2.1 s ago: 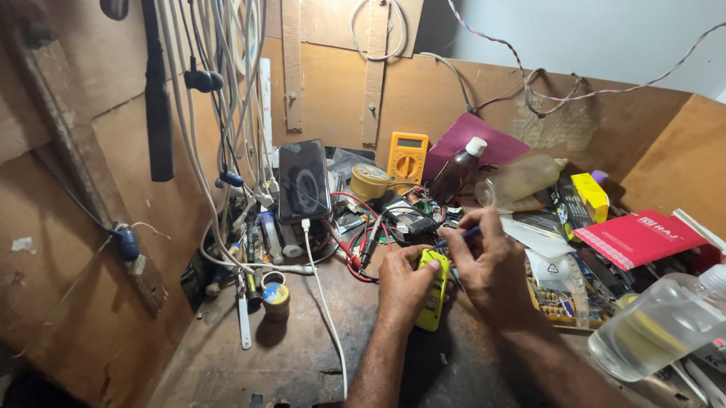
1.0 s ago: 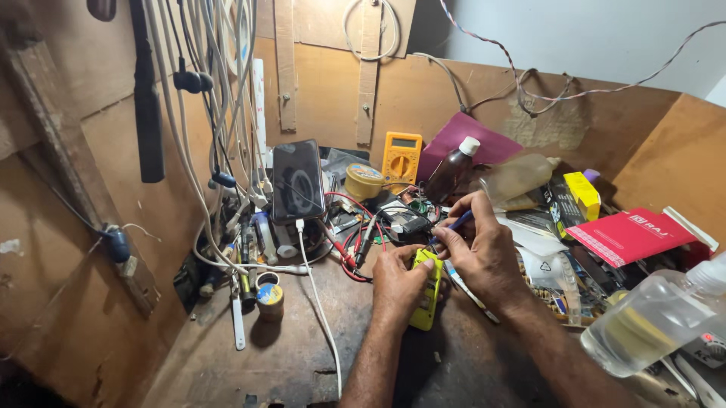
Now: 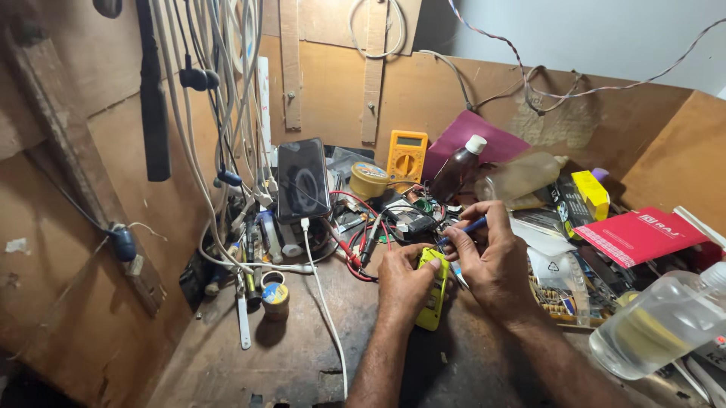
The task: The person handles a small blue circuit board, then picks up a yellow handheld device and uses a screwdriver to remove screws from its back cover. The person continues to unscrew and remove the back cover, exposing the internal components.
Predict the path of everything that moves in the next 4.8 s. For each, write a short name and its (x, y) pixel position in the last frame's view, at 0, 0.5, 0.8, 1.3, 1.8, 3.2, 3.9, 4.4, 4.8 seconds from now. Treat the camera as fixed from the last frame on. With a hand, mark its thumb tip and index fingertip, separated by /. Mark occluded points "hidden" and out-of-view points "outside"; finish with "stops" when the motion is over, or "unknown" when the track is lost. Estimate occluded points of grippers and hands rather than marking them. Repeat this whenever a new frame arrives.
yellow handheld device: (432, 289) (429, 286) (433, 287) (430, 288) (421, 284) (425, 290) (426, 287) (417, 270) (417, 272)
small blue screwdriver: (463, 231) (453, 226) (458, 225) (471, 225) (495, 247) (456, 230) (462, 234) (475, 266) (454, 265)
left hand: (436, 259)/(432, 248) (434, 257)/(432, 248) (437, 260)/(437, 249) (433, 258)/(429, 247) (423, 256)/(418, 240) (429, 261)/(428, 248) (432, 264)/(427, 245) (415, 245)/(406, 240) (419, 248)/(408, 235)
right hand: (451, 231)/(465, 218) (442, 229)/(458, 211) (443, 229)/(461, 211) (458, 219)/(475, 203) (487, 239)/(504, 224) (439, 232)/(454, 211) (445, 235)/(463, 214) (462, 267)/(464, 263) (444, 274)/(452, 263)

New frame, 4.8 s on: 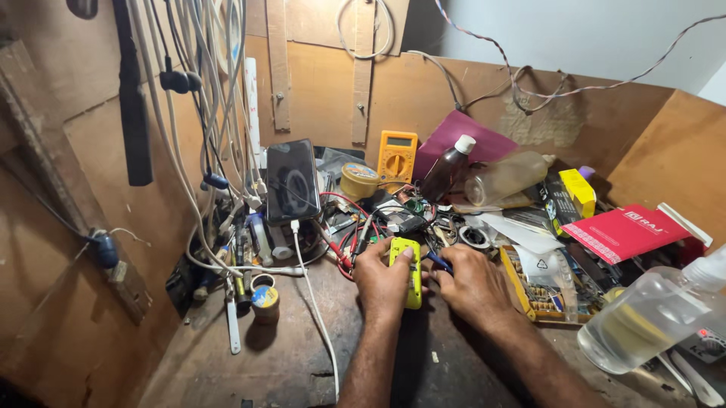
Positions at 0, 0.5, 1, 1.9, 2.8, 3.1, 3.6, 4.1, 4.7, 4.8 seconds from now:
yellow handheld device: (407, 273) (418, 282) (419, 287) (419, 289) (421, 282) stops
small blue screwdriver: (444, 265) (438, 240) (429, 243) (431, 246) (463, 220) (457, 226) (452, 231) stops
left hand: (409, 249)/(398, 237) (423, 257)/(415, 248) (423, 263)/(424, 262) (425, 264)/(426, 261) (424, 261)/(412, 250) (420, 257)/(408, 240) stops
right hand: (433, 274)/(442, 263) (426, 245)/(434, 240) (416, 252)/(418, 251) (418, 255)/(418, 255) (453, 217)/(446, 214) (455, 220)/(463, 209) (450, 226)/(459, 206) (445, 230)/(456, 209) stops

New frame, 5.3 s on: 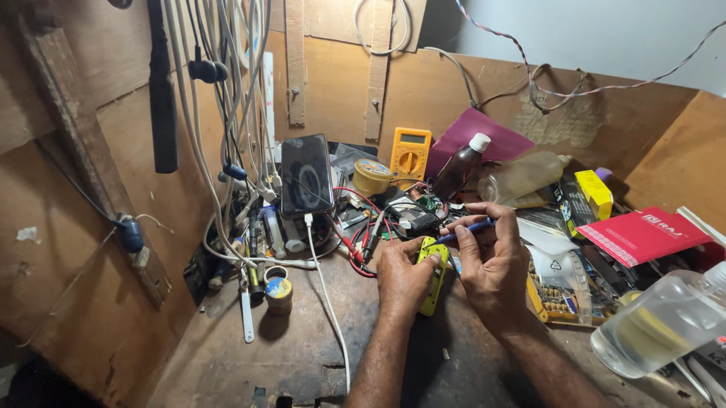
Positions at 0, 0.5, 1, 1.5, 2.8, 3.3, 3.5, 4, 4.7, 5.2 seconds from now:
small blue screwdriver: (462, 232) (461, 233) (464, 235) (490, 229) (485, 235) (470, 229) stops
right hand: (460, 228)/(471, 207) (460, 228)/(471, 208) (464, 230)/(473, 208) (490, 221)/(506, 205) (487, 230)/(501, 213) (468, 223)/(478, 205) (465, 221)/(474, 205) (460, 228)/(471, 210) (458, 229)/(474, 208) (457, 225)/(482, 209)

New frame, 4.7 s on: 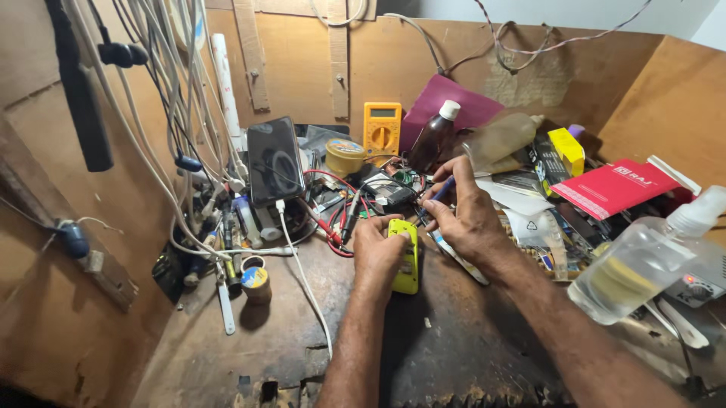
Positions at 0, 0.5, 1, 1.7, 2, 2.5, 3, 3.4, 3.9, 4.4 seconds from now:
yellow handheld device: (404, 256) (400, 258) (406, 255) (404, 257) (403, 257) (402, 256) (400, 257) (400, 258) (399, 256) (394, 230)
small blue screwdriver: (439, 195) (434, 197) (437, 196) (436, 195) (436, 201) (434, 201) (429, 200) (433, 204) (429, 205) (471, 222)
left hand: (404, 235)/(400, 218) (402, 239)/(400, 220) (401, 235)/(399, 218) (404, 236)/(400, 220) (403, 235)/(398, 218) (401, 236)/(397, 220) (401, 235)/(399, 221) (401, 236)/(396, 222) (400, 236)/(398, 222) (395, 219)/(378, 192)
right hand: (421, 201)/(435, 178) (421, 198)/(443, 179) (419, 203)/(435, 179) (419, 202)/(437, 180) (415, 198)/(441, 179) (416, 200)/(438, 180) (411, 201)/(435, 181) (411, 200)/(437, 181) (412, 203)/(437, 185) (463, 221)/(469, 219)

